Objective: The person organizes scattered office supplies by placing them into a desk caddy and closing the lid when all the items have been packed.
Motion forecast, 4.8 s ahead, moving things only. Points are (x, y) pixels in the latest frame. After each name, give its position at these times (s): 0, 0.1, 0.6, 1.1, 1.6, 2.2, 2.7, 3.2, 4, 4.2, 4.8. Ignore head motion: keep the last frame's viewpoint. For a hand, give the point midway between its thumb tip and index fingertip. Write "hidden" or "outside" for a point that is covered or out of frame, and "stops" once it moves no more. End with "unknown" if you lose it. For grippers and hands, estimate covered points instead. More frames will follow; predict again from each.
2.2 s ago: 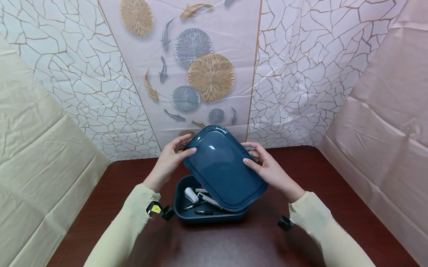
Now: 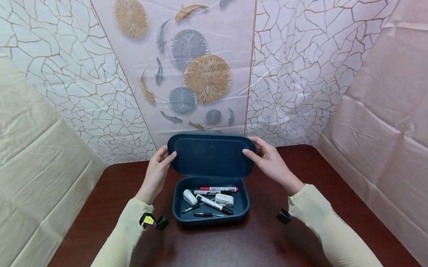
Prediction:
dark teal rectangular plastic lid: (211, 155) (212, 156) (214, 154) (213, 154) (210, 159) (211, 162) (213, 160) (211, 161) (210, 172) (209, 175) (208, 185)
left hand: (181, 149) (180, 148) (176, 150) (176, 157) (181, 158) (184, 161) (184, 158) (182, 157) (183, 157) (181, 152) (176, 159)
right hand: (246, 146) (247, 146) (249, 147) (249, 150) (247, 157) (248, 163) (249, 164) (261, 144) (249, 144) (248, 144) (242, 156)

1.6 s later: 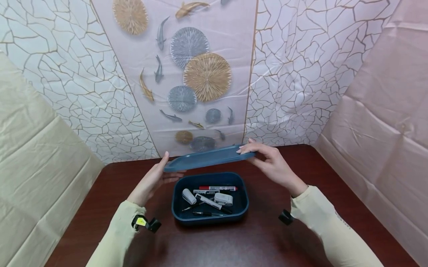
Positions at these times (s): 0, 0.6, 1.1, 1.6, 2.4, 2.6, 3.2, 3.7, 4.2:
dark teal rectangular plastic lid: (209, 158) (211, 161) (213, 159) (211, 160) (210, 172) (209, 175) (208, 184) (209, 190) (208, 192)
left hand: (180, 157) (183, 160) (183, 158) (181, 157) (183, 156) (180, 152) (176, 158) (180, 166) (183, 167)
right hand: (248, 156) (248, 163) (249, 163) (261, 144) (249, 144) (248, 144) (242, 155) (240, 164) (239, 167)

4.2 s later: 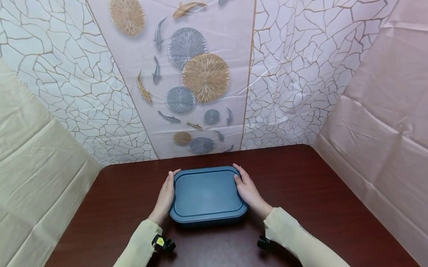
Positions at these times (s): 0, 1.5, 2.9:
left hand: (182, 169) (190, 179) (204, 191)
right hand: (238, 168) (236, 171) (229, 183)

